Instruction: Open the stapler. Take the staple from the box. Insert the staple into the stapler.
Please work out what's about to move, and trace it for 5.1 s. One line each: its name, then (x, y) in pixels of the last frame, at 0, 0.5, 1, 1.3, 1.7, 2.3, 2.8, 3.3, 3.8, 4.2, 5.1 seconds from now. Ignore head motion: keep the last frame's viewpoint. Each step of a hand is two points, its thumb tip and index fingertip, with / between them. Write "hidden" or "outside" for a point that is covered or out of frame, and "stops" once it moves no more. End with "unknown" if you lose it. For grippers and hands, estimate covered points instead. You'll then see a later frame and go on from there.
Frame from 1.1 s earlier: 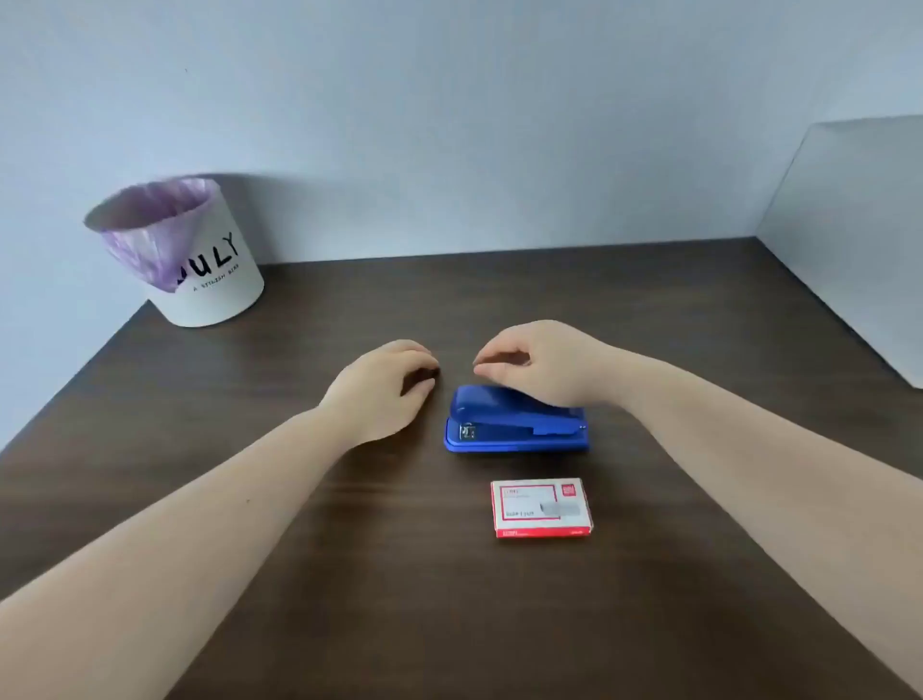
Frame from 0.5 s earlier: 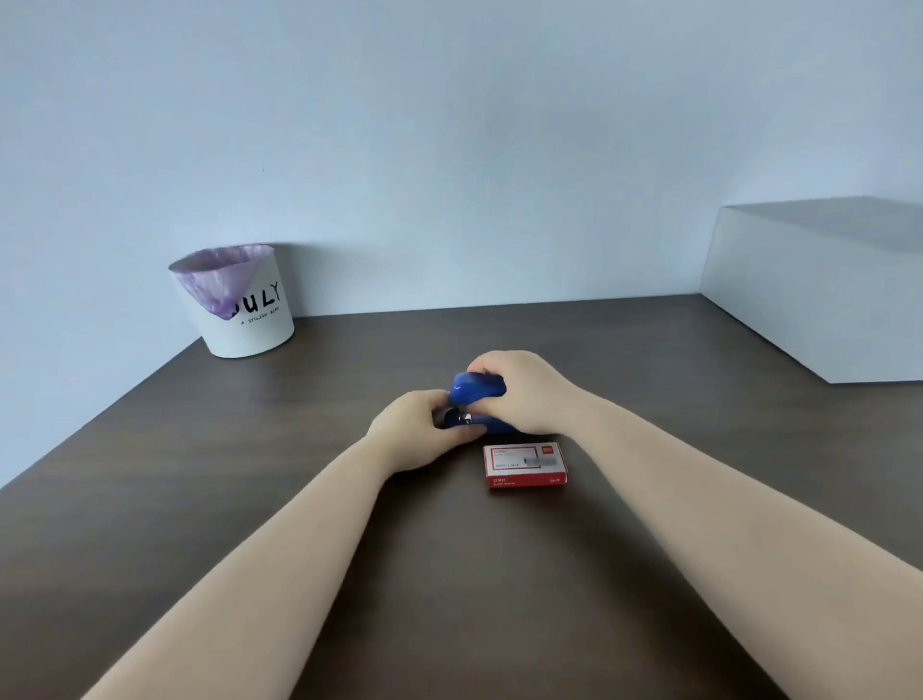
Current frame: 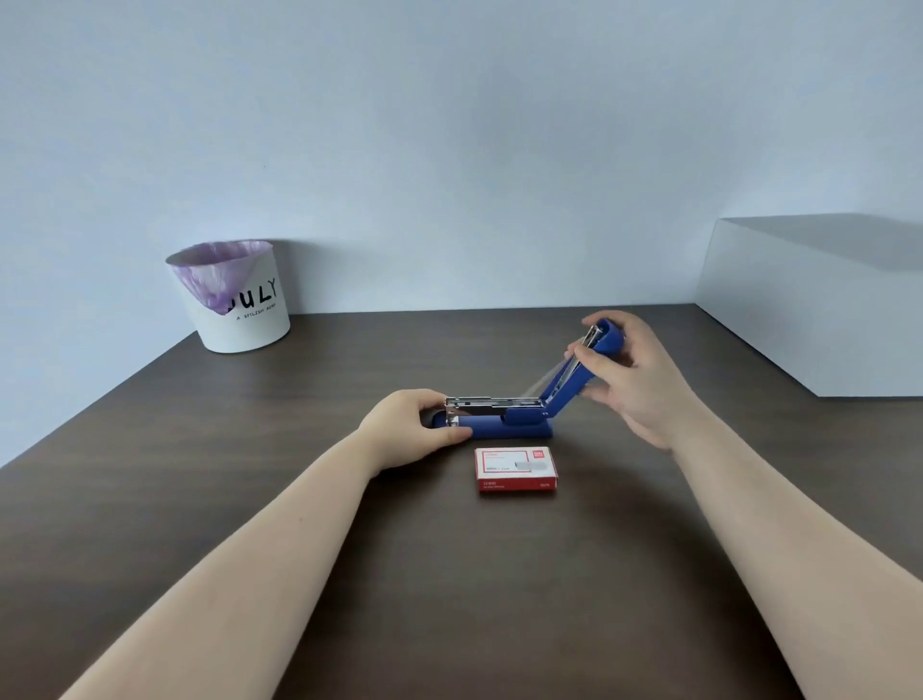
blue stapler: (508, 414) (497, 419) (492, 419) (492, 419) (492, 419) (492, 419) (492, 419) (492, 419) (492, 419) (492, 419) (471, 422)
red and white staple box: (516, 469) (516, 469) (516, 469) (510, 465) (497, 448) (475, 442) (476, 450) (473, 469) (477, 470) (481, 471) (485, 472)
small silver staple strip: hidden hidden hidden hidden hidden hidden (533, 453) (528, 423) (529, 444) (531, 422) (475, 401)
left hand: (471, 429)/(456, 424) (465, 429)/(450, 393) (509, 509)/(508, 447) (501, 483)/(500, 443) (485, 468)/(477, 431) (461, 456)/(455, 422) (461, 464)/(457, 429) (459, 490)/(456, 449) (466, 496)/(460, 450) (470, 501)/(467, 449) (431, 432)/(442, 407)
right hand: (577, 354)/(580, 328) (573, 432)/(571, 411) (548, 413)/(550, 419) (530, 451)/(527, 436) (517, 485)/(507, 448) (527, 484)/(526, 453) (526, 459)/(519, 450) (532, 425)/(531, 426) (531, 449)/(532, 449) (535, 426)/(534, 426) (480, 390)/(479, 401)

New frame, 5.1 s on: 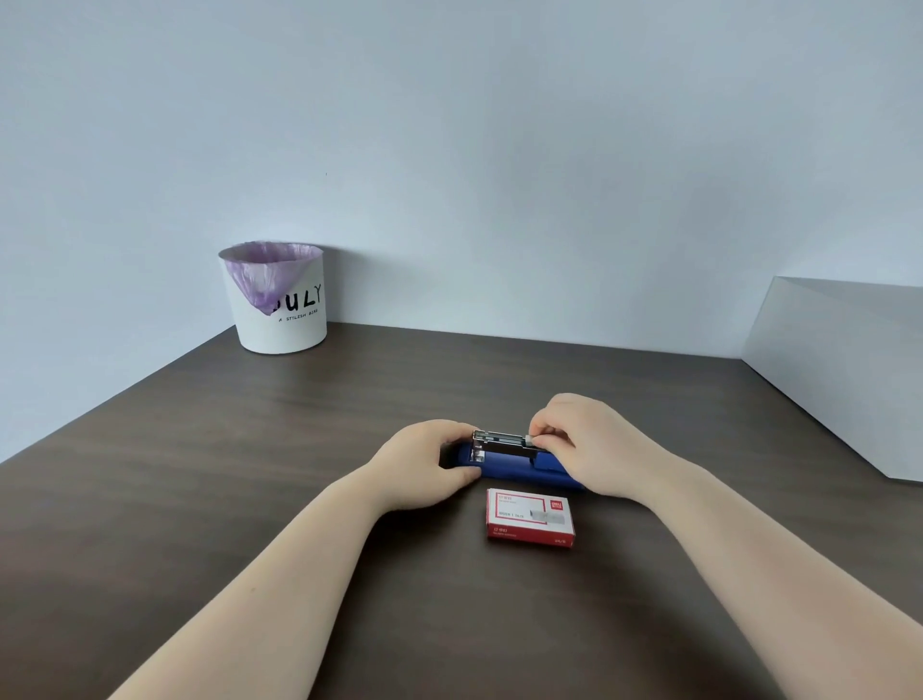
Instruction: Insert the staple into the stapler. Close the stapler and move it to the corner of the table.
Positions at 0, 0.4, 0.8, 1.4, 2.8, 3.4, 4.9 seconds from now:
blue stapler: (519, 460) (520, 461) (520, 460) (514, 460) (533, 458) (517, 452) (745, 371)
left hand: (476, 466)/(488, 439) (479, 466)/(489, 441) (479, 466)/(489, 441) (478, 467)/(487, 443) (482, 467)/(483, 441) (481, 465)/(486, 440) (696, 396)/(685, 404)
right hand: (533, 428)/(530, 439) (533, 431)/(526, 438) (543, 427)/(531, 418) (535, 438)/(533, 461) (568, 409)/(561, 343) (530, 443)/(522, 424) (765, 381)/(777, 388)

